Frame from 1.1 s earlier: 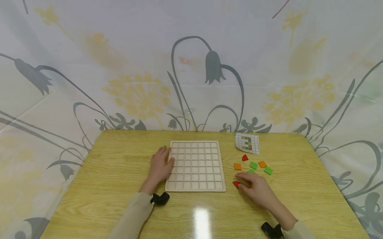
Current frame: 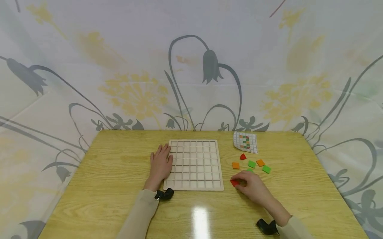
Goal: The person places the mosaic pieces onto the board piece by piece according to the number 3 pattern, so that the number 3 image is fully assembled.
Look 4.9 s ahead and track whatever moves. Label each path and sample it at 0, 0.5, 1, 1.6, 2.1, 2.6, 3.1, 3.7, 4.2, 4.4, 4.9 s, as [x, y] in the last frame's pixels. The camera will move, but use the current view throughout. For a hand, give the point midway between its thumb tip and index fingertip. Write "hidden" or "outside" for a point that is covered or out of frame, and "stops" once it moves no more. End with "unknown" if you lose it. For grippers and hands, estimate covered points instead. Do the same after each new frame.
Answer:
red quarter-circle tile: [235, 183] [235, 181] [232, 172] [221, 160] [210, 154] [207, 149] [202, 146] [201, 148] stops
right hand: [234, 182] [233, 179] [230, 171] [219, 160] [209, 154] [207, 149] [201, 147] stops

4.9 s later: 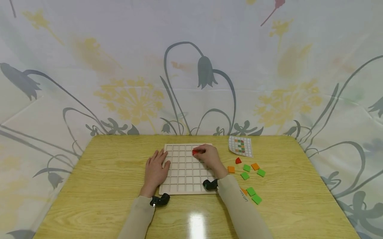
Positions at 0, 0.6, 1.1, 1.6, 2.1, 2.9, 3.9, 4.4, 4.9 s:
right hand: [196, 153] [196, 152] [200, 149] [211, 148] [226, 154] [239, 166] [246, 174] stops

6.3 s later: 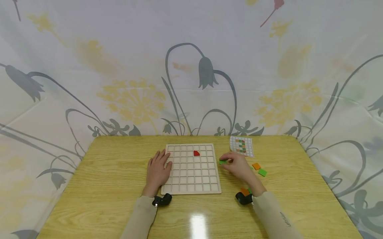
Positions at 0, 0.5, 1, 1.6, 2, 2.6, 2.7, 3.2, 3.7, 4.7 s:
green square tile: [223, 162] [215, 160] [209, 157] [203, 154] [197, 153] [191, 152] stops
right hand: [222, 162] [215, 160] [209, 157] [202, 154] [196, 152] [191, 153] [191, 153] [190, 154] [190, 154] [195, 149]

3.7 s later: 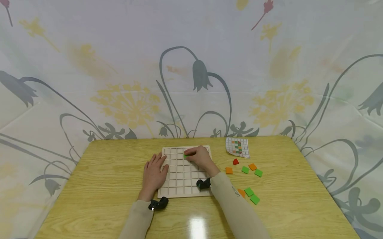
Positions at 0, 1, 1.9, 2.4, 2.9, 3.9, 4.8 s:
right hand: [186, 156] [191, 151] [210, 154] [225, 162] [228, 167] stops

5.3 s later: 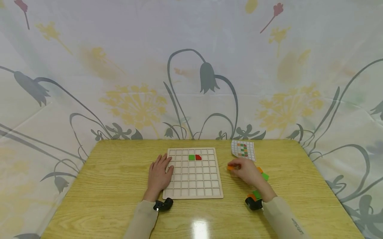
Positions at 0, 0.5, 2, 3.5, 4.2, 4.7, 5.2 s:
orange square tile: [231, 168] [224, 164] [203, 158] [186, 157] stops
right hand: [230, 167] [223, 164] [203, 157] [187, 157] [186, 158] [186, 158] [191, 152]

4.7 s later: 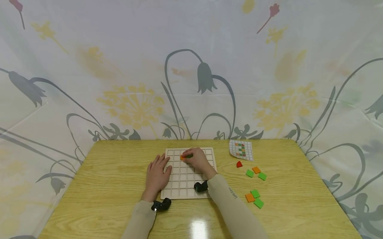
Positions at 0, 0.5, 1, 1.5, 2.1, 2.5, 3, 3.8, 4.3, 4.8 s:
green square tile: [250, 173] [250, 173] [250, 173] [250, 173] [250, 173] [250, 173] [250, 173] [249, 173] [248, 171] [238, 168]
right hand: [184, 158] [189, 152] [199, 150] [216, 152] [241, 163] [247, 169] [248, 173] [248, 173] [247, 170] [238, 168]

